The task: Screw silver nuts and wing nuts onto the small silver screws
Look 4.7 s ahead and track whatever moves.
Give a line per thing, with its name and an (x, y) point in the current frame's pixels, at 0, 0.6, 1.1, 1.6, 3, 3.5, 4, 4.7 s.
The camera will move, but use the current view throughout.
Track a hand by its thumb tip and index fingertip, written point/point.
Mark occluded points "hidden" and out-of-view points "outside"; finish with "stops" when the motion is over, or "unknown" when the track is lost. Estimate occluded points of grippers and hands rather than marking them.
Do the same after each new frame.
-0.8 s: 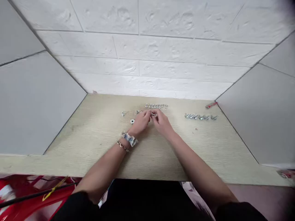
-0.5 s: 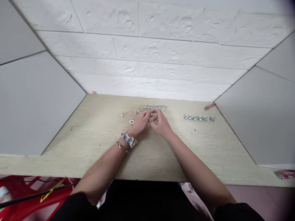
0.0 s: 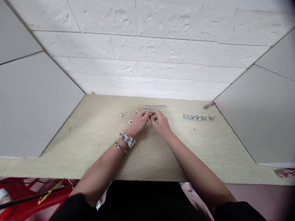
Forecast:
left hand: (150, 111)/(151, 119) (150, 111)/(149, 120) (153, 111)/(156, 113) (153, 111)/(149, 115) (151, 110)/(149, 119) (152, 113)/(149, 121) (151, 112)/(149, 119) (153, 113)/(151, 121)
right hand: (151, 117)/(149, 115) (150, 116)/(147, 117) (152, 115)/(149, 112) (151, 116)/(150, 114) (153, 113)/(154, 120) (156, 108)/(152, 117) (158, 108)/(152, 113) (152, 110)/(153, 121)

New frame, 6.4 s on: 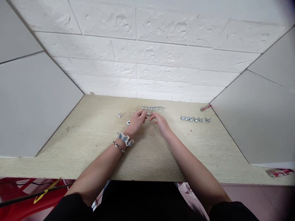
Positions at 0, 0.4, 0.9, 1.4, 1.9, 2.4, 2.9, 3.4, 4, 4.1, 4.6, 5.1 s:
right hand: (154, 112)/(150, 121) (152, 111)/(152, 125) (153, 120)/(153, 114) (151, 112)/(151, 121) (151, 120)/(151, 114) (150, 112)/(150, 120) (153, 115)/(153, 115) (151, 111)/(150, 121) (156, 116)/(154, 116) (155, 112)/(154, 119) (152, 110)/(152, 120) (153, 118)/(151, 115)

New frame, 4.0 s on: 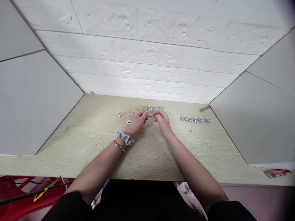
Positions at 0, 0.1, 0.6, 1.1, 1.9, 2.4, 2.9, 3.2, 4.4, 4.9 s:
right hand: (156, 116)/(154, 115) (155, 112)/(154, 119) (152, 110)/(152, 120) (153, 118)/(151, 115) (154, 109)/(153, 120) (149, 114)/(149, 114) (151, 114)/(150, 119) (153, 110)/(152, 121) (151, 119)/(152, 118) (155, 110)/(152, 123)

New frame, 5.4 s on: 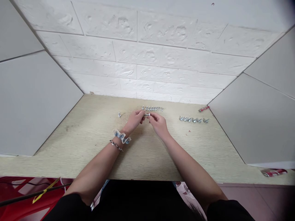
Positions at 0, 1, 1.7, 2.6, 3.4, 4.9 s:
small silver screw: (146, 114) (143, 111) (125, 102) (127, 103) (141, 111) (141, 110)
small silver nut: (149, 114) (151, 113) (139, 112) (137, 114) hidden hidden
flat silver washer: hidden hidden (123, 103) (125, 104) (138, 112) (143, 110)
left hand: (145, 113)/(144, 119) (142, 109)/(141, 113) (124, 99)/(122, 104) (126, 100)/(123, 106) (140, 109)/(139, 115) (144, 110)/(143, 111)
right hand: (149, 117)/(146, 116) (150, 115)/(150, 110) (140, 114)/(140, 107) (138, 116)/(135, 110) (146, 111)/(143, 113) (142, 113)/(141, 109)

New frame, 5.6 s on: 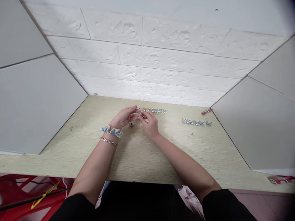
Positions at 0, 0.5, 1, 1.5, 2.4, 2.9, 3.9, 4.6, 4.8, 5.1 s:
small silver screw: (137, 109) (134, 106) (122, 100) (126, 101) (144, 108) (169, 110) stops
flat silver washer: (141, 115) (137, 119) (132, 124) (132, 123) hidden hidden hidden hidden hidden hidden
silver screw with nut and washer: (183, 121) (183, 121) (183, 121) (183, 121) (183, 121) (183, 121) (183, 121) (183, 121) (184, 121) (174, 114)
left hand: (137, 107)/(138, 109) (134, 103)/(133, 106) (120, 97)/(123, 99) (125, 98)/(127, 101) (143, 107)/(146, 108) (143, 108)/(147, 111) (146, 108)/(145, 112) (147, 109)/(148, 114) (150, 111)/(150, 115) (155, 116)/(155, 117)
right hand: (139, 117)/(139, 112) (135, 121)/(136, 117) (130, 126)/(130, 124) (130, 126)/(131, 124) (144, 111)/(141, 108) (173, 110)/(170, 111) (179, 112)/(177, 110) (185, 120)/(184, 118) (186, 119)/(184, 121) (174, 113)/(172, 115)

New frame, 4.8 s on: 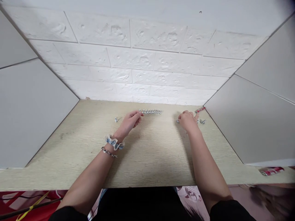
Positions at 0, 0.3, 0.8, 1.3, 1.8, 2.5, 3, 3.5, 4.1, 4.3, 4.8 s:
silver screw with nut and washer: (178, 121) (167, 115) (150, 121) (151, 123) (151, 122) (151, 122) (152, 122) (152, 123) (151, 123) (150, 122) (149, 121)
left hand: (143, 113)/(144, 118) (148, 118)/(149, 119) (151, 124)/(153, 120) (152, 125)/(155, 123) (152, 123)/(153, 127) (152, 120)/(154, 123) (152, 122)/(154, 120) (152, 122)/(153, 122) (153, 125)/(155, 120) (153, 124)/(154, 119) (151, 122)/(150, 115)
right hand: (181, 119)/(178, 120) (168, 114)/(167, 116) (153, 118)/(151, 120) (152, 117)/(150, 127) (151, 118)/(150, 126) (151, 121)/(149, 122) (149, 124)/(147, 122) (150, 124)/(149, 123) (152, 124)/(153, 128) (152, 123)/(152, 122) (150, 125)/(145, 119)

